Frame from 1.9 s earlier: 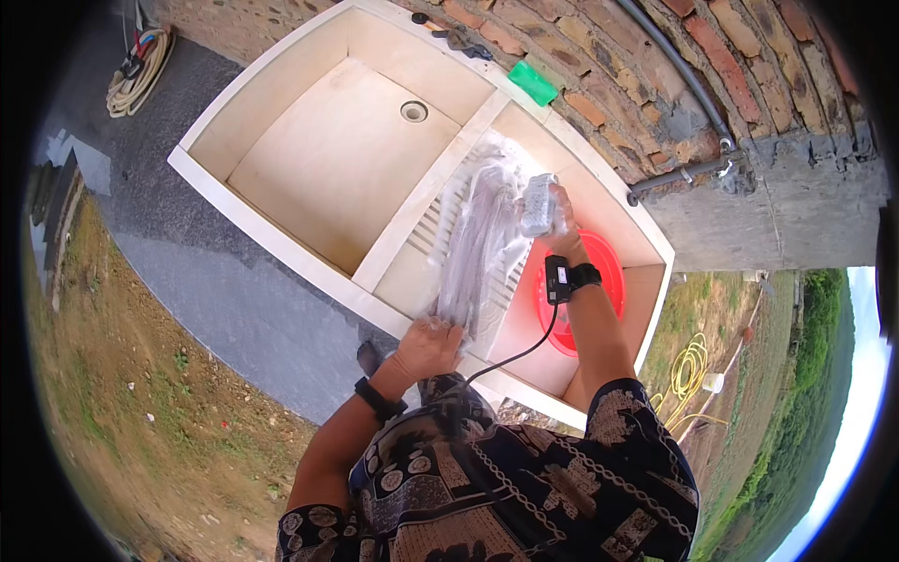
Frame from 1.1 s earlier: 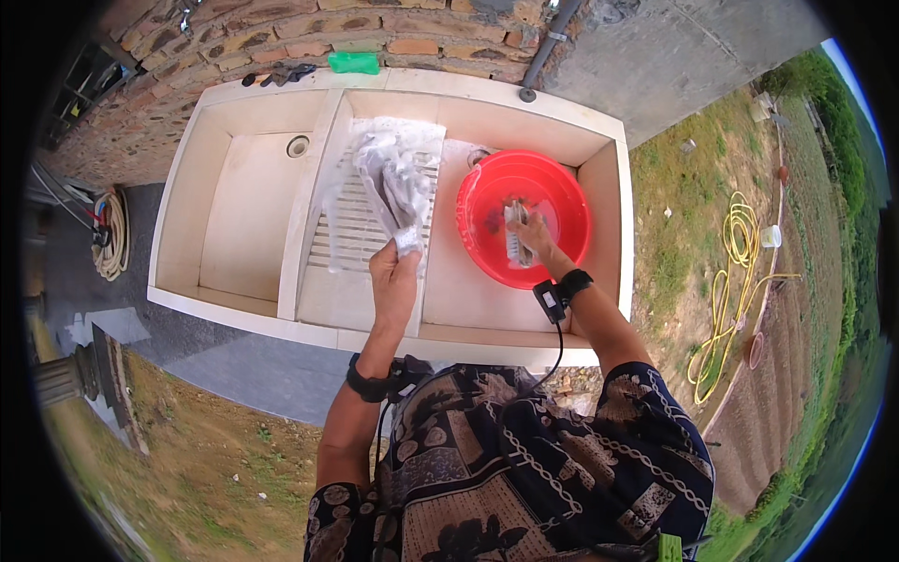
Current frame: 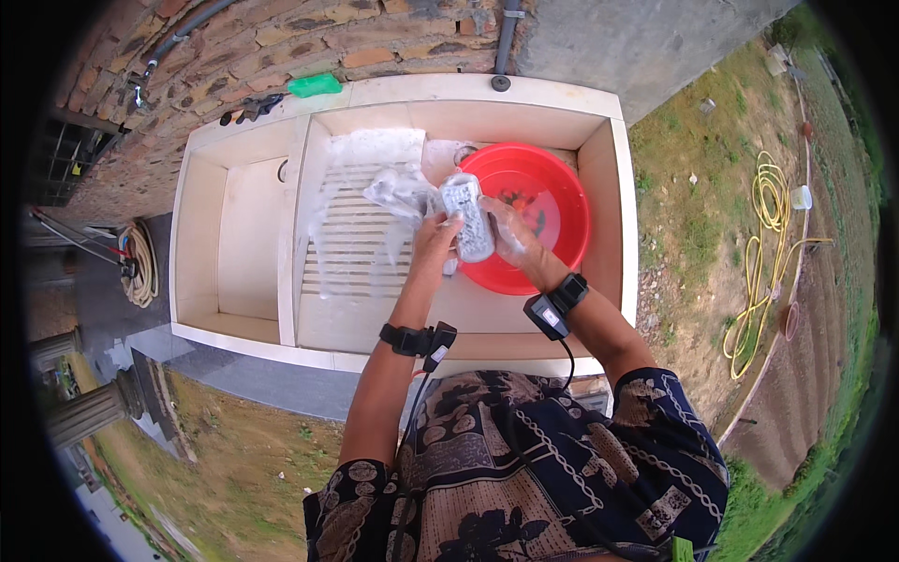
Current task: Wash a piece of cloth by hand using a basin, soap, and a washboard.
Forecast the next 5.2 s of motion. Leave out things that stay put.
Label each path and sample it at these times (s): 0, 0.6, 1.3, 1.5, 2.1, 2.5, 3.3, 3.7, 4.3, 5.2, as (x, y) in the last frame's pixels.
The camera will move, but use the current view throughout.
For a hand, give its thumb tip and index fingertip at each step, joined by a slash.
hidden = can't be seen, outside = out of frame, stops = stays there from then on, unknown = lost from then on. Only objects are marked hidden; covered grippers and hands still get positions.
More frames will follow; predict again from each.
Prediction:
light grey cloth: (405, 195) (405, 195) (405, 195) (405, 195) (405, 195) (405, 195) (411, 141) (435, 177) (541, 199) (534, 179)
scrub brush with pale blue bristles: (468, 218) (410, 199) (413, 189) (431, 185) (420, 185) (403, 130) (420, 73) stops
left hand: (459, 217)/(450, 211) (412, 182)/(404, 181) (416, 173)/(409, 179) (436, 162)/(430, 166) (426, 154)/(430, 155) (395, 107)/(397, 111) (369, 174)/(368, 177) (423, 193)/(424, 200) (473, 209)/(465, 195) (480, 217)/(467, 207)
right hand: (484, 192)/(464, 197) (500, 184)/(488, 188) (463, 156)/(453, 157) (514, 172)/(509, 176) (472, 153)/(469, 163) (469, 173)/(466, 182) (406, 173)/(423, 164) (440, 178)/(435, 178) (559, 219)/(565, 203) (530, 209)/(534, 180)

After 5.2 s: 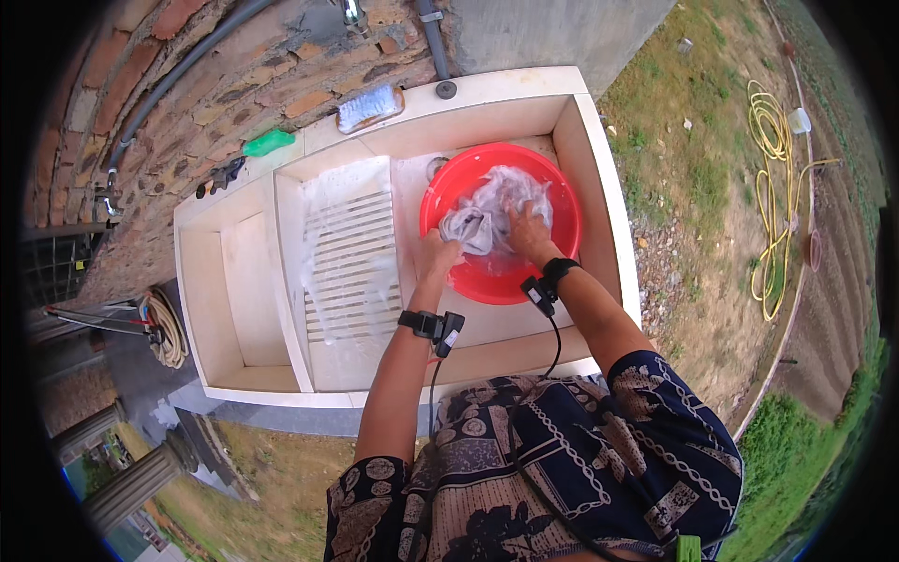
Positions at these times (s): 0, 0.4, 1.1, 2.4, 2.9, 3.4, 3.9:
light grey cloth: (492, 214) (502, 189) (496, 182) (491, 188) (503, 188) (513, 192) (497, 178)
left hand: (460, 246)/(449, 235) (484, 207)/(454, 199) (483, 176)/(493, 176) (488, 185)/(492, 180) (481, 182)/(487, 184) (487, 191)/(476, 197) (487, 166)/(498, 167)
right hand: (512, 226)/(513, 195) (514, 210)/(507, 187) (486, 192)/(487, 180) (472, 209)/(472, 183) (504, 168)/(515, 165) (525, 189)/(522, 178) (490, 182)/(490, 173)

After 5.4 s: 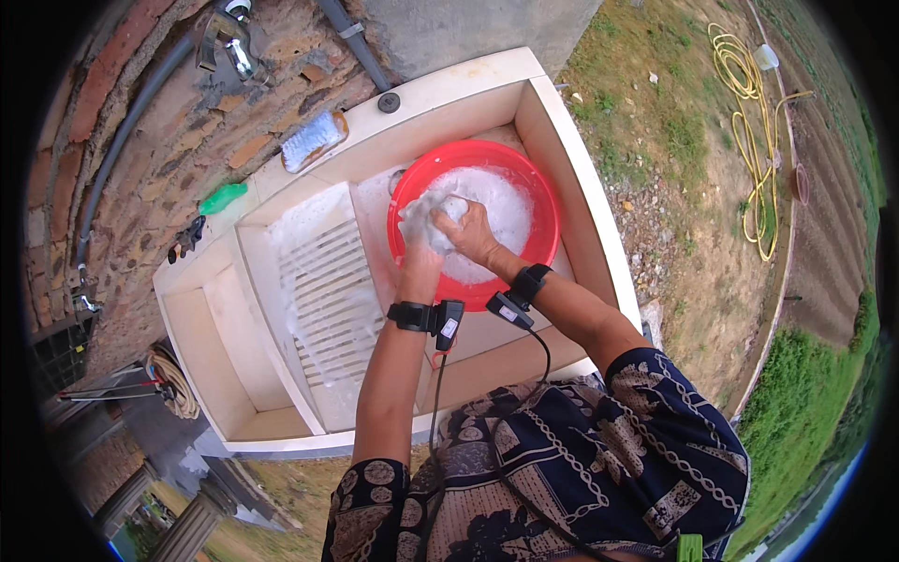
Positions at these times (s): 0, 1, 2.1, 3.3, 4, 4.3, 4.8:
light grey cloth: (433, 221) (354, 325) (302, 306) (308, 321) (308, 342) (296, 310) (315, 360)
left hand: (426, 196)/(434, 191) (363, 325)/(349, 301) (289, 289)/(292, 299) (280, 287)/(292, 303) (296, 336)/(304, 338) (280, 289)/(287, 295) (305, 350)/(312, 353)
right hand: (433, 210)/(434, 205) (338, 333)/(326, 319) (302, 302)/(304, 297) (297, 302)/(306, 300) (305, 342)/(308, 336) (290, 298)/(293, 292) (314, 359)/(314, 354)

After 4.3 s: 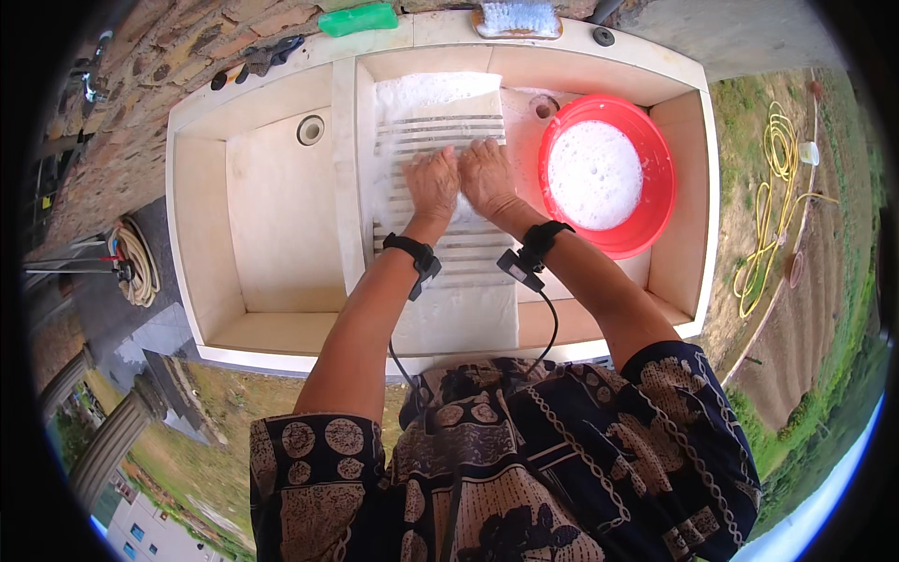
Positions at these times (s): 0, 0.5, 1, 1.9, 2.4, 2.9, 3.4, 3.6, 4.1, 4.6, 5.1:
light grey cloth: (461, 185) (484, 264) (482, 253) (467, 200) (484, 273) (621, 262) (746, 236) (739, 228) (737, 189) (693, 194) (650, 168)
left hand: (452, 148)/(449, 161) (479, 246)/(477, 253) (477, 208)/(470, 216) (458, 160)/(453, 176) (480, 272)/(477, 254) (599, 262)/(607, 224) (722, 239)/(728, 228) (716, 223)/(713, 217) (678, 165)/(671, 157) (653, 148)/(638, 127) (642, 167)/(610, 149)
right hand: (459, 165)/(464, 160) (481, 262)/(486, 255) (478, 223)/(484, 217) (470, 180)/(478, 180) (495, 270)/(503, 259) (642, 267)/(638, 261) (766, 220)/(764, 224) (771, 214)/(769, 222) (786, 222)/(782, 228) (739, 180)/(750, 174) (637, 192)/(651, 161)

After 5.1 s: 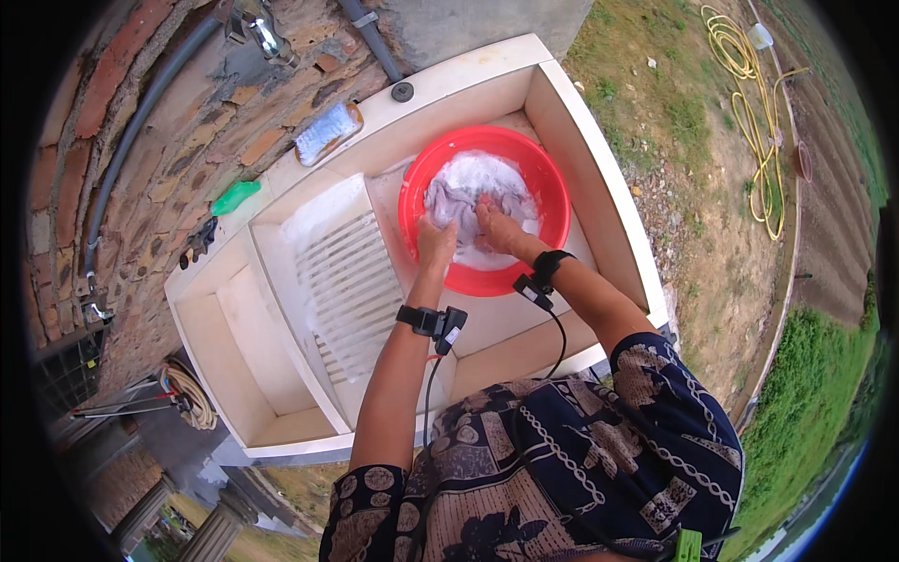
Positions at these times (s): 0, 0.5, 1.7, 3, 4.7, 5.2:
light grey cloth: (471, 211) (442, 228) (462, 229) (467, 231) (462, 243) (468, 246)
left hand: (447, 222)/(419, 220) (439, 196)/(447, 198) (444, 217)/(452, 231) (430, 209)/(477, 199) (483, 260)/(483, 240) (490, 247)/(474, 242)
right hand: (474, 238)/(474, 200) (457, 244)/(446, 220) (483, 233)/(478, 224) (485, 194)/(460, 207) (444, 241)/(441, 224) (453, 232)/(463, 224)

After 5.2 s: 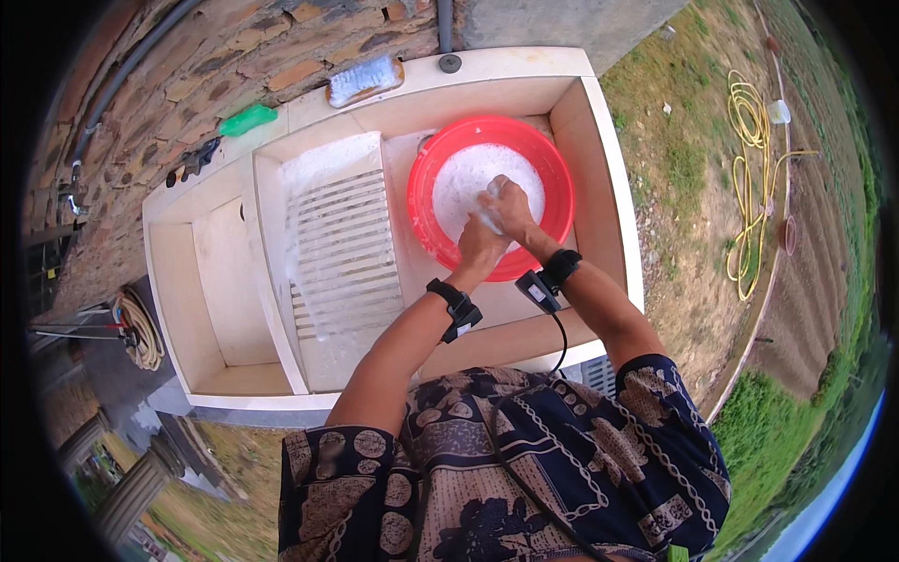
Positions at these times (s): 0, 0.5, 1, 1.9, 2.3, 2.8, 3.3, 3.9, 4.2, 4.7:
light grey cloth: (490, 214) (498, 222) (495, 237) (419, 228) (385, 270) (239, 355) (159, 427) (116, 402) (103, 388) (110, 351)
red plastic basin: (490, 198) (490, 198) (490, 198) (483, 207) (470, 199) (443, 233) (239, 306) (164, 296) (135, 279) (208, 277)
left hand: (513, 220)/(495, 212) (507, 237)/(508, 237) (516, 252)/(510, 250) (439, 244)/(432, 248) (413, 286)/(407, 290) (254, 357)/(256, 358) (160, 422)/(161, 421) (119, 398)/(120, 399) (107, 383)/(107, 383) (115, 352)/(114, 350)
right hand: (480, 195)/(491, 191) (507, 193)/(483, 182) (474, 219)/(484, 217) (527, 263)/(527, 264) (498, 272)/(497, 265) (457, 345)/(462, 344) (226, 432)/(225, 427) (156, 375)/(153, 370) (131, 366)/(126, 361) (181, 351)/(183, 341)

